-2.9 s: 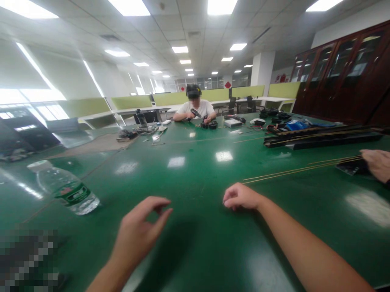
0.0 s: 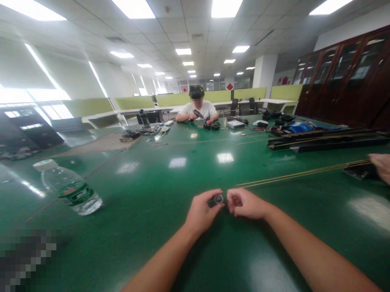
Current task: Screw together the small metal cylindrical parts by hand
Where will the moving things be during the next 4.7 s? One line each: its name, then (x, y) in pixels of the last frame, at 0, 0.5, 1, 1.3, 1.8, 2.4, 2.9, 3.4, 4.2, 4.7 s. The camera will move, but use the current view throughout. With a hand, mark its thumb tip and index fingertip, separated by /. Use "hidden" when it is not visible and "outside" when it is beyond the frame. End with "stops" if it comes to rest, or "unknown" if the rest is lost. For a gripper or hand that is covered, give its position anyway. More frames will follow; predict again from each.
left hand: (221, 205)/(223, 194) (223, 209)/(222, 197) (224, 206)/(223, 197) (222, 208)/(220, 196) (217, 206)/(219, 196) (219, 209)/(222, 199) (219, 208)/(219, 202) (218, 207)/(218, 200) (215, 205)/(215, 198) (213, 205)/(213, 197)
right hand: (235, 214)/(232, 207) (233, 217)/(228, 213) (233, 216)/(228, 210) (234, 216)/(227, 210) (229, 212)/(225, 203) (225, 209)/(222, 203) (224, 207)/(223, 205) (225, 206)/(223, 205) (228, 204)/(227, 202) (229, 202)/(229, 201)

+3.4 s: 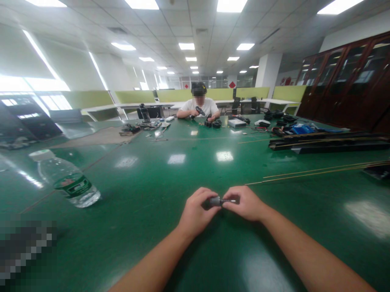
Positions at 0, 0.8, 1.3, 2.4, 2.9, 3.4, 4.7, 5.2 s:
small metal cylindrical assembly with shaft: (216, 201) (213, 199) (212, 197) (190, 184) (145, 212) (46, 274) (46, 274) (135, 237)
left hand: (218, 206)/(219, 199) (215, 203)/(215, 196) (213, 203)/(214, 195) (193, 187)/(193, 183) unknown
right hand: (225, 205)/(223, 203) (228, 202)/(227, 201) (229, 201)/(229, 200) (237, 207)/(237, 206) (236, 209)/(235, 208) (236, 210)/(235, 209) (235, 210)/(233, 209) (235, 210)/(232, 208)

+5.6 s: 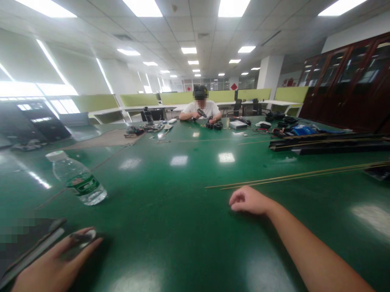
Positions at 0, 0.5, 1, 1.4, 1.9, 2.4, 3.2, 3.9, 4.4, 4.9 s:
small metal cylindrical assembly with shaft: (180, 215) (214, 202) (216, 199) (212, 201) (214, 204) (211, 203) (208, 200) (188, 182) (146, 211) (57, 273)
right hand: (233, 209)/(230, 206) (224, 202)/(219, 196) (220, 207)/(217, 205) (223, 209)/(220, 192) (222, 208)/(220, 204) (222, 206)/(221, 204) (225, 202)/(224, 201) (237, 215)/(236, 212) stops

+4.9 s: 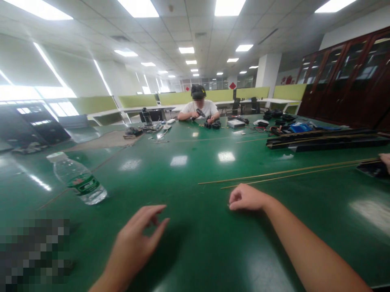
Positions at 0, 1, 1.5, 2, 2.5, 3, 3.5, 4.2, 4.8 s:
small metal cylindrical assembly with shaft: (61, 268) (61, 268) (134, 233) (179, 212) (209, 198) (212, 196) (207, 197) (210, 200) (208, 199)
right hand: (232, 210)/(231, 208) (234, 211)/(230, 207) (233, 211)/(229, 207) (230, 210)/(228, 207) (218, 201)/(214, 196) (217, 201)/(213, 200) (219, 202)/(219, 200) (217, 204)/(215, 201) (218, 202)/(216, 200)

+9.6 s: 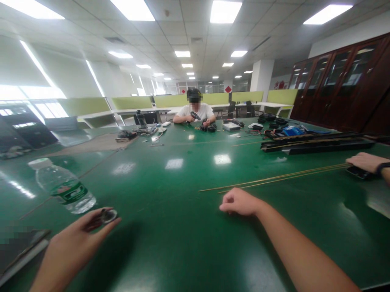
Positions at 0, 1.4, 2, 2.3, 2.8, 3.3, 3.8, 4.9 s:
small metal cylindrical assembly with shaft: (108, 216) (202, 206) (204, 208) (202, 208) (202, 208) (201, 207) (199, 206) (175, 189)
left hand: (126, 211)/(121, 208) (205, 212)/(206, 198) (203, 213)/(206, 205) (204, 211)/(205, 205) (203, 212)/(204, 204) (202, 211)/(203, 203) (200, 210)/(202, 202) (178, 193)/(176, 187)
right hand: (221, 209)/(225, 213) (215, 214)/(214, 206) (211, 213)/(209, 209) (211, 212)/(208, 209) (212, 211)/(209, 209) (213, 211)/(211, 208) (214, 210)/(214, 207) (229, 214)/(227, 211)

